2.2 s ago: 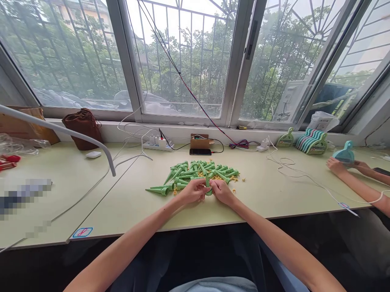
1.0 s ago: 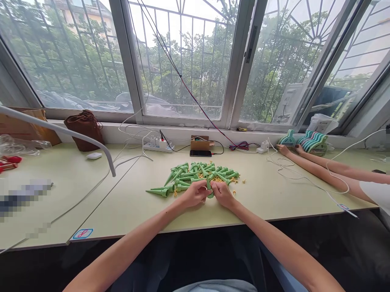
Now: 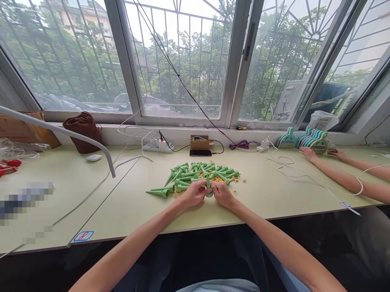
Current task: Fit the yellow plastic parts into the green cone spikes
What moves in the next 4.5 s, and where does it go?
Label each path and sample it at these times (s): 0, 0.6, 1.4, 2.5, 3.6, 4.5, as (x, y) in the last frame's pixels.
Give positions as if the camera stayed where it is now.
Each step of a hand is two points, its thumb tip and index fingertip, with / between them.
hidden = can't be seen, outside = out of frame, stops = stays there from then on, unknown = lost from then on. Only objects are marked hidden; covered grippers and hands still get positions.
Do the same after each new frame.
left hand: (212, 191)/(209, 192) (211, 189)/(212, 193) (209, 183)/(210, 190) (207, 183)/(205, 179) (194, 177)/(196, 178) (196, 179)/(196, 174)
right hand: (211, 182)/(215, 192) (211, 184)/(214, 193) (207, 186)/(212, 192) (214, 179)/(216, 187) (217, 178)/(215, 178) (213, 181)/(212, 174)

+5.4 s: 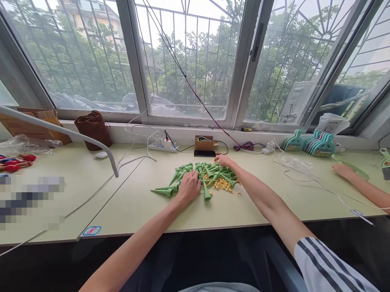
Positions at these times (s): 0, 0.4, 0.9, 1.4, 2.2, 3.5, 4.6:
left hand: (200, 179)/(201, 176) (200, 180)/(201, 176) (200, 179)/(200, 176) (200, 179)/(201, 176) (209, 184)/(204, 192) (210, 187)/(212, 188) (209, 184)/(210, 175)
right hand: (219, 162)/(215, 162) (218, 165)/(216, 164) (214, 157)/(214, 159) (213, 181)/(210, 183) (215, 183)/(210, 183) (216, 182)/(213, 185) (220, 178)/(217, 178)

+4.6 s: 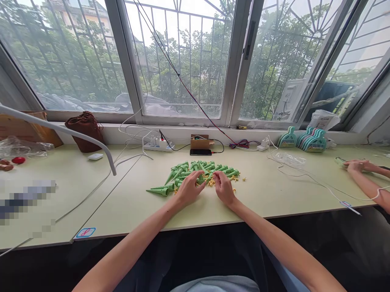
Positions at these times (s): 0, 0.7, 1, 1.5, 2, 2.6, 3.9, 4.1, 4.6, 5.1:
left hand: (205, 182)/(205, 173) (206, 184)/(207, 175) (206, 185)/(208, 175) (206, 185)/(209, 177) (206, 179)/(209, 176) (207, 179)/(206, 180) stops
right hand: (215, 176)/(212, 176) (213, 177)/(210, 178) (212, 178)/(209, 178) (212, 179)/(208, 179) (211, 179)/(208, 179) (209, 181)/(208, 180) (208, 182)/(207, 182) (208, 182)/(207, 182) (208, 182)/(207, 183) (208, 182)/(208, 186)

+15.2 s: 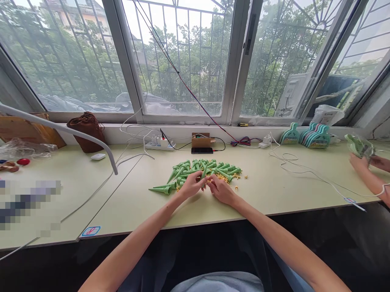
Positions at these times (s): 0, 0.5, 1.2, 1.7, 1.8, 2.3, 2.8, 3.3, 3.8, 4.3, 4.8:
green plastic cone spike: (204, 174) (204, 174) (204, 175) (204, 175) (204, 175) (204, 175) (204, 175) (204, 175) (204, 175) (206, 180) (206, 182)

